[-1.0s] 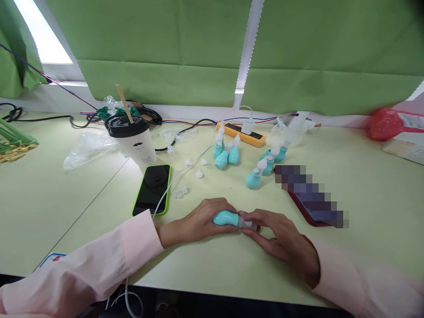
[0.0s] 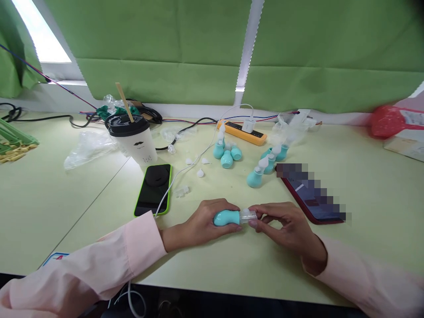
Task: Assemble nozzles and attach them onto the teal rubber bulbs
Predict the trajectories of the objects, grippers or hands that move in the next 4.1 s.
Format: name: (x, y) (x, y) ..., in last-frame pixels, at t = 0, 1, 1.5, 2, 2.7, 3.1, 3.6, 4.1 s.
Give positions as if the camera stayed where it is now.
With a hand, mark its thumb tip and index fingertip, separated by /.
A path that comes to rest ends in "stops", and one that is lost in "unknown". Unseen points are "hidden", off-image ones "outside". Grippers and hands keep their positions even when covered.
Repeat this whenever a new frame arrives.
teal rubber bulb: (226, 217) (254, 204) (266, 228) (267, 220) (269, 228) (268, 228) (303, 220) (283, 107)
clear plastic nozzle connector: (248, 216) (275, 188) (253, 205) (245, 212) (248, 217) (250, 216) (274, 211) (270, 95)
white cone nozzle tip: (201, 173) hidden hidden (231, 203) (234, 210) (236, 211) (261, 206) (259, 86)
left hand: (242, 229)/(240, 215) (220, 184)/(224, 170) (209, 181)/(212, 181) (232, 208)/(234, 197) (236, 217)/(241, 207) (237, 218)/(242, 210) (235, 213)/(239, 194) (230, 212)/(238, 203)
right hand: (251, 223)/(245, 216) (270, 190)/(260, 187) (256, 207)/(249, 205) (247, 220)/(244, 209) (249, 225)/(244, 214) (248, 224)/(242, 212) (278, 221)/(273, 210) (264, 96)/(266, 96)

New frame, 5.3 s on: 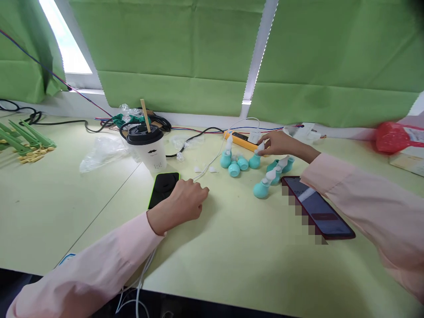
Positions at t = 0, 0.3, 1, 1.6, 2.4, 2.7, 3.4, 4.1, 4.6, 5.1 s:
clear plastic nozzle connector: hidden hidden (239, 218) (240, 226) (242, 228) (241, 229) (245, 219) (245, 217) (244, 221) (244, 223)
left hand: (198, 202)/(199, 200) (192, 200)/(201, 198) (241, 227)/(242, 210) (230, 190)/(232, 188) (246, 183)/(244, 185) (241, 182)/(249, 178) (246, 200)/(248, 200) (243, 222)/(244, 220) (243, 226)/(243, 225) (248, 226)/(248, 219)
right hand: (259, 156)/(259, 148) (257, 138)/(260, 130) (244, 230)/(238, 209) (242, 235)/(234, 219) (243, 238)/(237, 221) (243, 239)/(237, 223) (244, 228)/(244, 211) (242, 231)/(242, 210) (243, 238)/(244, 214) (241, 240)/(247, 221)

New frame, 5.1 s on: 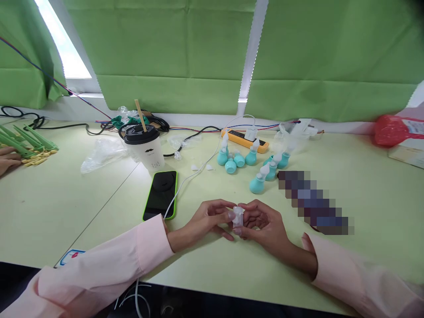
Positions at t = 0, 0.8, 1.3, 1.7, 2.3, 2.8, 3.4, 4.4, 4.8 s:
clear plastic nozzle connector: (238, 216) (230, 210) (234, 217) (232, 218) (228, 209) (219, 199) (226, 206) (232, 212) (230, 212)
teal rubber bulb: (268, 163) (268, 163) (268, 163) (267, 161) (278, 154) (244, 210) (249, 209) (254, 218) (251, 218)
left hand: (239, 218)/(240, 212) (234, 212)/(230, 217) (237, 224)/(239, 211) (238, 230)/(239, 218) (235, 218)/(232, 210) (226, 201)/(220, 192) (230, 214)/(235, 198) (236, 214)/(234, 213) (236, 215)/(233, 212)
right hand: (234, 232)/(240, 215) (261, 202)/(263, 179) (278, 166)/(274, 158) (273, 165)/(272, 165) (285, 156)/(287, 153) (258, 211)/(258, 207) (247, 215)/(247, 203) (245, 224)/(243, 216) (240, 226)/(239, 212)

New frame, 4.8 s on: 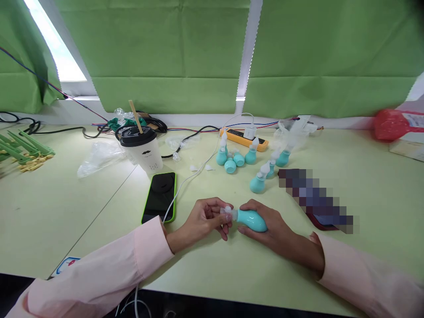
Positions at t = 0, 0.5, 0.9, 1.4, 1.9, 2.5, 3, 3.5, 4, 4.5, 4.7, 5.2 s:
clear plastic nozzle connector: (230, 214) (229, 216) (229, 216) (232, 211) (233, 211) (245, 213) (242, 220) (242, 223) (239, 227) (238, 227) (241, 223) (242, 224)
teal rubber bulb: (252, 221) (252, 219) (252, 219) (255, 217) (256, 220) (263, 223) (262, 228) (260, 232) (259, 233) (257, 232) (257, 231) (239, 239)
white cone nozzle tip: (193, 168) (193, 168) (193, 168) hidden hidden (233, 208) (230, 214) (230, 217) (228, 223) (228, 223) (229, 218) (236, 216)
left hand: (237, 217)/(234, 214) (239, 224)/(236, 217) (239, 224)/(239, 218) (192, 164)/(197, 162) (191, 168)/(193, 168) (228, 209)/(225, 205) (231, 218)/(230, 206) (232, 227)/(231, 216) (232, 234)/(234, 223) (231, 232)/(233, 224) (234, 231)/(235, 217) (238, 231)/(243, 221)
right hand: (241, 227)/(240, 213) (241, 229)/(239, 215) (241, 228)/(241, 216) (241, 217)/(242, 213) (244, 218)/(244, 213) (249, 225)/(246, 215) (247, 230)/(244, 220) (247, 231)/(242, 223) (245, 237)/(243, 224) (243, 236)/(241, 224) (242, 234)/(241, 225) (238, 235)/(236, 223)

